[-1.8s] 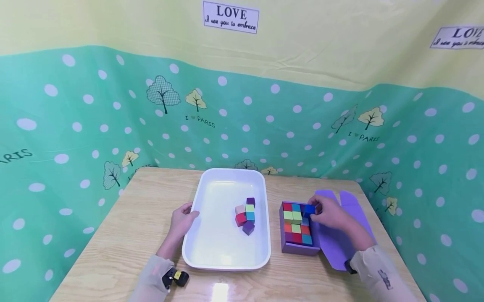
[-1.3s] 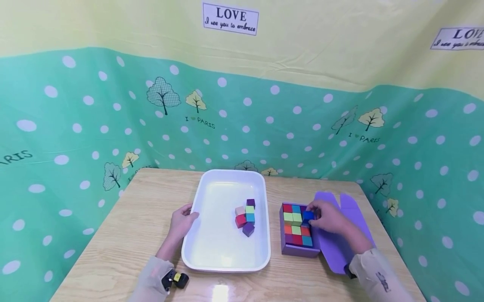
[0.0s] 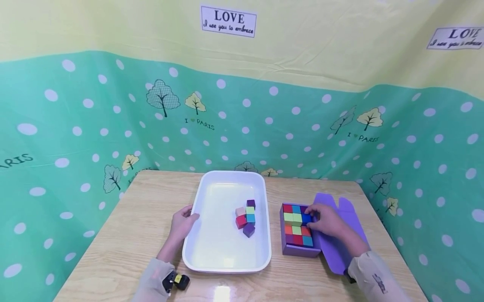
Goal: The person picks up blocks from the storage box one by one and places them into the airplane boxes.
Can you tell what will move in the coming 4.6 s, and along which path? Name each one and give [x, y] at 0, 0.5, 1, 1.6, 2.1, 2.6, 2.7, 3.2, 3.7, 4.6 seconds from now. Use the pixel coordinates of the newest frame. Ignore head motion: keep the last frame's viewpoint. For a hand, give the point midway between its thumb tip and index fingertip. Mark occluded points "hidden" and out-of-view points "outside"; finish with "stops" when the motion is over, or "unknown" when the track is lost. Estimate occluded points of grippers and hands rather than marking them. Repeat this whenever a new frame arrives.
beige cube block: [240, 211] [240, 211] [240, 211] [240, 211] [241, 208] [241, 203] [241, 202] [267, 201] [287, 212] [291, 223]
right hand: [305, 222] [306, 217] [281, 202] [234, 206] [236, 213] [236, 204] [238, 202] [261, 204] [283, 216] [290, 227]

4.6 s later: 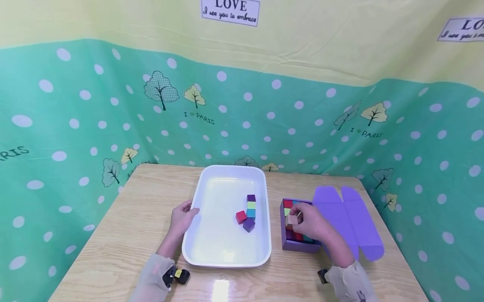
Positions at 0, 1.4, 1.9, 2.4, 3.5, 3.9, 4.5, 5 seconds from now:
dark purple cube block: [251, 198] [251, 198] [251, 198] [251, 198] [252, 190] [252, 188] [285, 195] [299, 204]
right hand: [290, 223] [288, 225] [285, 218] [254, 193] [245, 197] [250, 192] [283, 198] [297, 208]

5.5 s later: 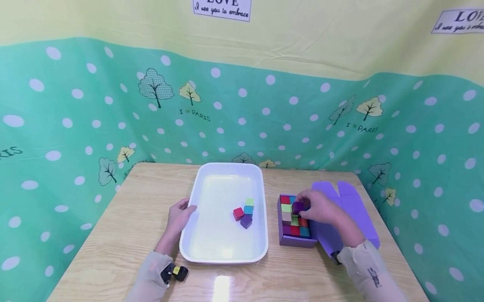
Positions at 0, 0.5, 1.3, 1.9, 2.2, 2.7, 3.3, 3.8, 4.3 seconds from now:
dark purple cube block: [298, 207] [297, 213] [296, 217] stops
right hand: [296, 211] [295, 216] [294, 220] [294, 222] [294, 222] [284, 214] [228, 205] [234, 214] [233, 209]

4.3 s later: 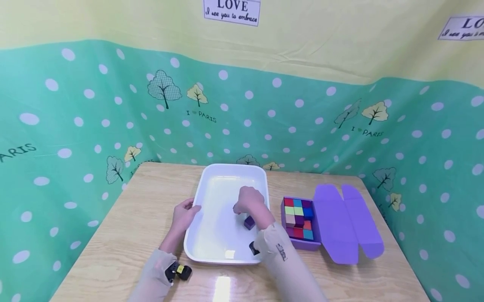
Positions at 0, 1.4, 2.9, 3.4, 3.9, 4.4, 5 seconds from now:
red cube block: hidden [313, 212] [310, 220] stops
right hand: [238, 209] [310, 214] [308, 223] [308, 226] [308, 224] [288, 212] [242, 198]

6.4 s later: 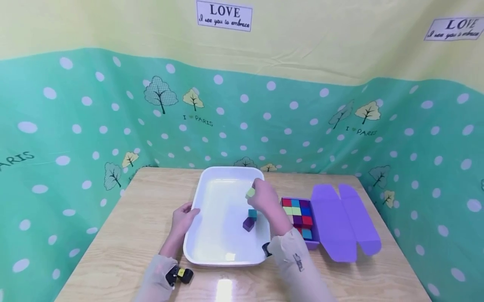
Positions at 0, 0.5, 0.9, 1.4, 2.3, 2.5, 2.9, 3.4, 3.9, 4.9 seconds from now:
light green cube block: [250, 193] [282, 200] [293, 215] [292, 224] [290, 227] stops
right hand: [249, 196] [276, 203] [289, 219] [291, 227] [288, 231] [288, 231] [288, 232] [290, 231] [289, 226] [246, 207]

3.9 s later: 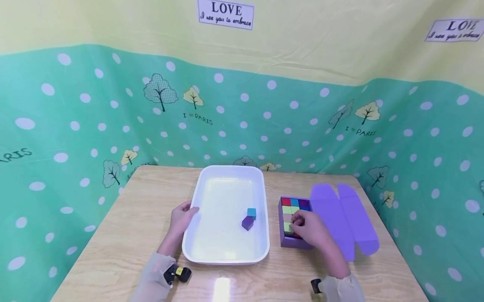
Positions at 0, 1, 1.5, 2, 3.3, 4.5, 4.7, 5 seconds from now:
teal cube block: [251, 212] [251, 212] hidden hidden [296, 214] [299, 226] stops
right hand: [288, 226] [246, 206] [246, 210] [244, 207] [293, 216] [298, 229] stops

